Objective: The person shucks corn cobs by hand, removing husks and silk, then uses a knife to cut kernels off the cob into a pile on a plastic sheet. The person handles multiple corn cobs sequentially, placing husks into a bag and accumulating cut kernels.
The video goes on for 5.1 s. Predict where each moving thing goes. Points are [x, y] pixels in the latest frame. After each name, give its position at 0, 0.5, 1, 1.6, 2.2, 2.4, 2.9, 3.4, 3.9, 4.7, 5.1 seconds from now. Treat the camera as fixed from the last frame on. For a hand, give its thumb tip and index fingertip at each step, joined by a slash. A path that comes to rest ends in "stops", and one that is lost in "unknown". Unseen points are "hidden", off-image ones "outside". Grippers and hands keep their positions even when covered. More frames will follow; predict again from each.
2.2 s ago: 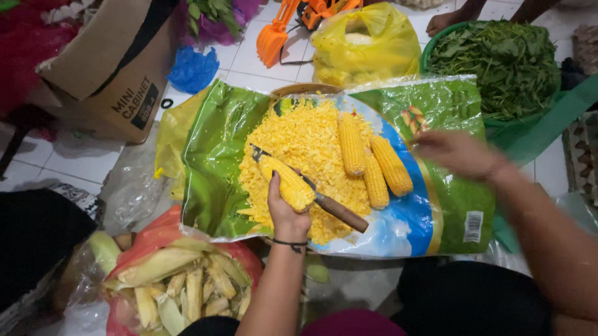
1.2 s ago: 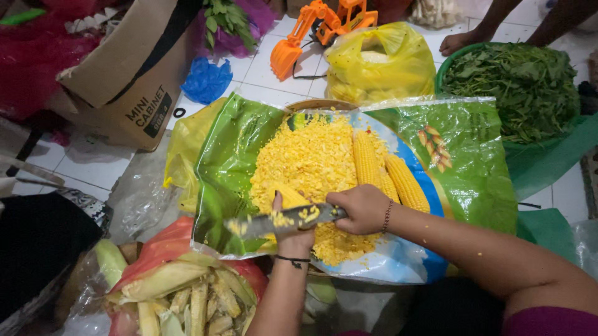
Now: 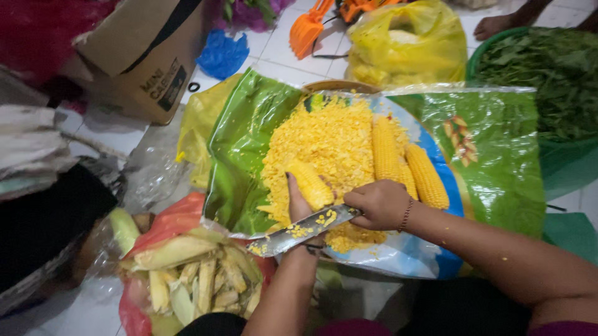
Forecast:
husked yellow corn cob: [310, 186] [316, 185] [318, 188] [319, 188] [326, 198] [331, 195] [327, 196] [337, 203] [341, 207] [320, 190] [323, 190]
knife with wooden handle: [316, 225] [316, 217] [319, 219] [329, 203] [341, 179] [326, 201] [337, 194] [339, 188] [340, 182] [319, 224] [326, 216]
left hand: [287, 175]/[315, 175] [294, 182]/[319, 179] [295, 183]/[322, 180] [296, 183]/[323, 178] [304, 183]/[327, 181] [307, 186]/[332, 183] [304, 185]/[334, 186] [319, 190]/[342, 191] [320, 192]/[347, 194] [299, 185]/[322, 180] [302, 189]/[322, 181]
right hand: [350, 219]/[355, 206] [351, 212]/[352, 201] [352, 209]/[357, 199] [364, 199]/[365, 187] [371, 183]/[373, 176] [360, 199]/[365, 191] [374, 193]/[375, 184] [372, 191]/[374, 183] [373, 185]/[376, 179] [358, 219]/[345, 201] [363, 209]/[366, 199]

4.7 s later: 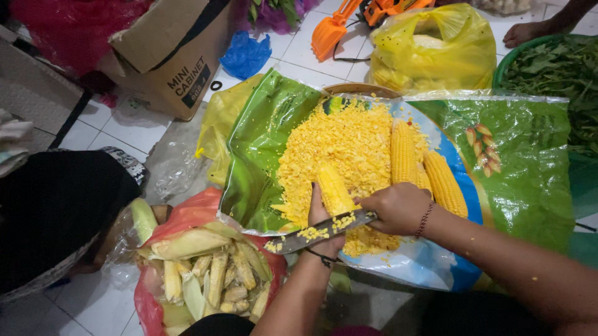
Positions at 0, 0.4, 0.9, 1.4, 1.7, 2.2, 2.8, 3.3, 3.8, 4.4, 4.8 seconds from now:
husked yellow corn cob: [335, 192] [338, 193] [332, 193] [343, 196] [349, 199] [343, 200] [351, 207] [350, 209] [357, 208] [353, 198] [350, 202]
knife with wooden handle: [332, 227] [339, 219] [347, 209] [362, 200] [346, 211] [352, 198] [351, 194] [370, 181] [391, 165] [344, 219] [361, 198]
left hand: [314, 186]/[337, 183] [316, 191]/[337, 184] [312, 189]/[339, 188] [320, 187]/[347, 188] [325, 191]/[350, 189] [329, 189]/[349, 190] [337, 195]/[359, 197] [335, 193]/[357, 196] [337, 197]/[364, 201] [333, 192]/[358, 197] [330, 194]/[349, 193]
right hand: [372, 224]/[359, 206] [378, 214]/[381, 204] [388, 210]/[388, 196] [400, 201]/[401, 190] [384, 209]/[388, 199] [392, 203]/[390, 192] [389, 197]/[395, 190] [406, 188]/[412, 181] [423, 175]/[430, 170] [383, 212]/[390, 201] [401, 198]/[406, 188]

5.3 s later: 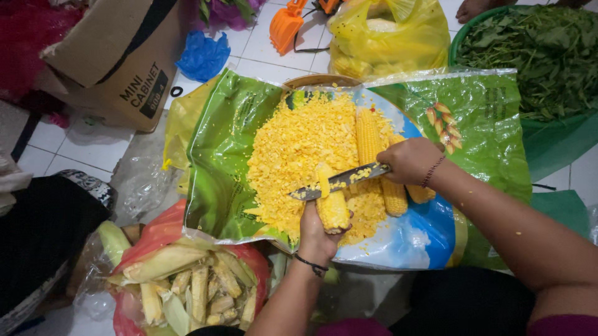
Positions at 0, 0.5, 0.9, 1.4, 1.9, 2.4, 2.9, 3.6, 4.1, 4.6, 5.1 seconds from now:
husked yellow corn cob: [331, 199] [332, 203] [324, 202] [322, 191] [322, 189] [323, 188] [321, 187] [331, 190] [335, 195] [337, 200] [339, 204]
knife with wooden handle: [349, 178] [365, 158] [340, 177] [320, 230] [329, 216] [326, 218] [330, 209] [325, 214] [330, 200] [344, 185] [347, 177]
left hand: [310, 190]/[333, 191] [311, 193]/[336, 195] [307, 185]/[319, 186] [300, 185]/[326, 180] [303, 192]/[324, 182] [305, 191]/[323, 180] [303, 195]/[324, 189] [310, 188]/[332, 184] [317, 194]/[340, 192] [326, 197]/[344, 197] [329, 198]/[344, 197]
right hand: [383, 175]/[389, 167] [398, 160]/[406, 156] [369, 183]/[381, 178] [360, 213]/[350, 198] [374, 202]/[371, 188] [370, 204]/[368, 192] [368, 202]/[370, 189] [363, 202]/[366, 191] [368, 197]/[371, 186] [380, 183]/[381, 173] [381, 175]/[386, 167]

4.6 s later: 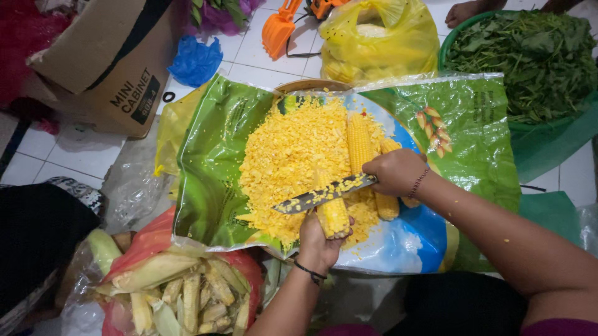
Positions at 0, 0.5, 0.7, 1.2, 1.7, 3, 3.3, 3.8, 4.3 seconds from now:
husked yellow corn cob: [330, 204] [332, 208] [335, 211] [326, 208] [315, 193] [332, 203] [326, 205] [310, 197] [310, 199]
knife with wooden handle: [336, 189] [340, 181] [329, 187] [344, 166] [317, 230] [326, 203] [348, 174] [331, 202] [332, 200]
left hand: [319, 202]/[337, 201] [322, 202]/[337, 201] [324, 202]/[341, 201] [306, 199]/[328, 198] [294, 197]/[317, 186] [315, 201]/[330, 194] [304, 202]/[327, 194] [293, 197]/[303, 187] [282, 199]/[301, 186]
right hand: [372, 186]/[373, 177] [373, 179]/[378, 171] [367, 185]/[371, 177] [376, 171]/[382, 165] [353, 215]/[346, 202] [364, 195]/[366, 185] [383, 175]/[388, 168] [366, 198]/[362, 186] [365, 195]/[372, 185]

